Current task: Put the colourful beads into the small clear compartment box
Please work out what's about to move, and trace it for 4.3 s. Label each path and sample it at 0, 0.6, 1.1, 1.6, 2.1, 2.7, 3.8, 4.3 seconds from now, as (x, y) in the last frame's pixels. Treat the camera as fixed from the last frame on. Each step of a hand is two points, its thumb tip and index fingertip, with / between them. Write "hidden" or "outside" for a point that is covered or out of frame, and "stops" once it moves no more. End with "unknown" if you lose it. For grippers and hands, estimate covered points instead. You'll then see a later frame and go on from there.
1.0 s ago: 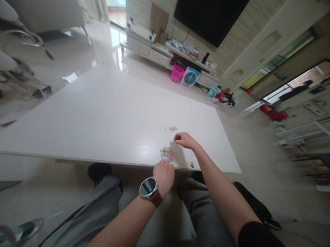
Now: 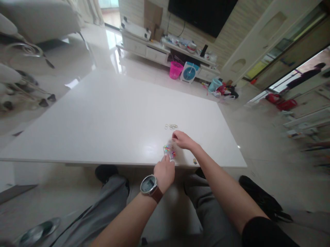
white paper clip: hidden hidden (161, 136) (164, 125) hidden hidden hidden hidden
left hand: (172, 170)/(172, 166) (168, 170)/(167, 167) (163, 137)/(163, 137) (163, 127)/(163, 126) (163, 130)/(162, 131) (163, 131)/(161, 132) (168, 129)/(167, 130) (165, 127)/(165, 127)
right hand: (174, 141)/(173, 141) (171, 154)/(170, 154) (172, 195)/(168, 190) (169, 206)/(164, 204) (170, 207)/(165, 203) (167, 208)/(162, 201) (168, 208)/(163, 201) (170, 205)/(164, 200)

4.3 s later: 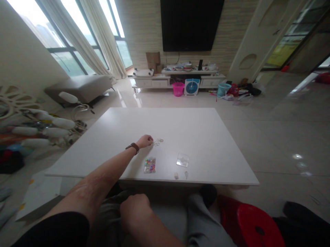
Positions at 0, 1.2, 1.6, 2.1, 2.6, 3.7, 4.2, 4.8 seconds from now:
white paper clip: hidden hidden (155, 143) (149, 150) hidden hidden hidden hidden
bunch of gold paper clips: (153, 141) (156, 140) (156, 144) (150, 150) (144, 152) (145, 149) stops
left hand: (151, 142)/(152, 143) (155, 142)/(156, 142) (157, 144)/(157, 142) (150, 150)/(151, 148) (144, 153)/(146, 150) (145, 149)/(145, 148) stops
right hand: (125, 220)/(125, 214) (126, 217)/(127, 211) (152, 173)/(151, 171) (151, 152)/(149, 151) (141, 153)/(141, 153) (142, 150)/(148, 149) (144, 147)/(149, 147) (142, 150)/(147, 149)

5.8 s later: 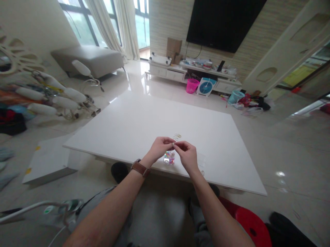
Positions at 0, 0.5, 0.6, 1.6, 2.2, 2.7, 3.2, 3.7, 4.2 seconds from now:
bunch of gold paper clips: (173, 144) (174, 145) (174, 144) (175, 145) (174, 145) (172, 145) (170, 150) (166, 156) (168, 155)
left hand: (178, 145)/(177, 144) (177, 145)/(176, 143) (178, 144)/(176, 143) (179, 145)/(178, 144) (178, 146)/(177, 145) (175, 147)/(176, 145) (169, 152)/(170, 151) (161, 152)/(162, 148) (159, 150)/(159, 147)
right hand: (173, 145)/(174, 145) (174, 144)/(175, 145) (174, 144)/(176, 145) (175, 146)/(176, 143) (173, 146)/(174, 145) (172, 146)/(173, 145) (170, 152)/(169, 151) (169, 160)/(166, 160) (170, 158)/(167, 159)

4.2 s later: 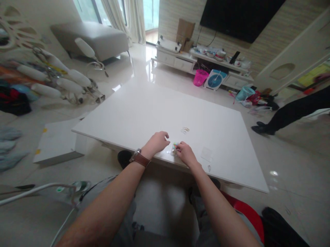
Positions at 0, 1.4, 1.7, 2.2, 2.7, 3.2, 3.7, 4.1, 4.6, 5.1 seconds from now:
white paper clip: (167, 138) hidden hidden (172, 139) (172, 140) (172, 140) (170, 138) (170, 137) (170, 133) (170, 132)
gold paper clip: (187, 129) (186, 130) (187, 134) (188, 139) (186, 142) (180, 144) (176, 147) (175, 146) hidden hidden
left hand: (169, 142)/(169, 139) (167, 139)/(167, 136) (168, 139)/(168, 137) (173, 141)/(175, 141) (186, 143)/(184, 143) (174, 144)/(176, 142) (170, 139)/(172, 137) (171, 138)/(174, 136) (170, 134)/(172, 133) (169, 133)/(172, 132)
right hand: (178, 150)/(175, 151) (190, 132)/(188, 132) (190, 135)/(191, 136) (188, 138)/(191, 139) (182, 143)/(185, 144) (178, 147)/(179, 146) (177, 151)/(175, 149) (177, 149)/(177, 147) (186, 132)/(185, 128) (189, 134)/(187, 133)

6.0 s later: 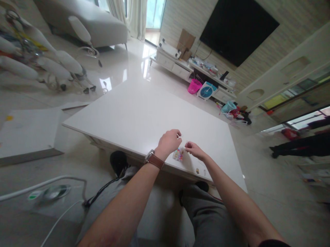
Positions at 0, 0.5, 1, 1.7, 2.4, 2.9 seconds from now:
metal paper clip: hidden hidden (187, 141) (183, 139) (181, 150) hidden
right hand: (185, 149)/(186, 148) (186, 148)/(186, 148) (188, 141)/(188, 142) (183, 138)/(183, 140) (183, 151)/(181, 152) (200, 159)/(200, 151)

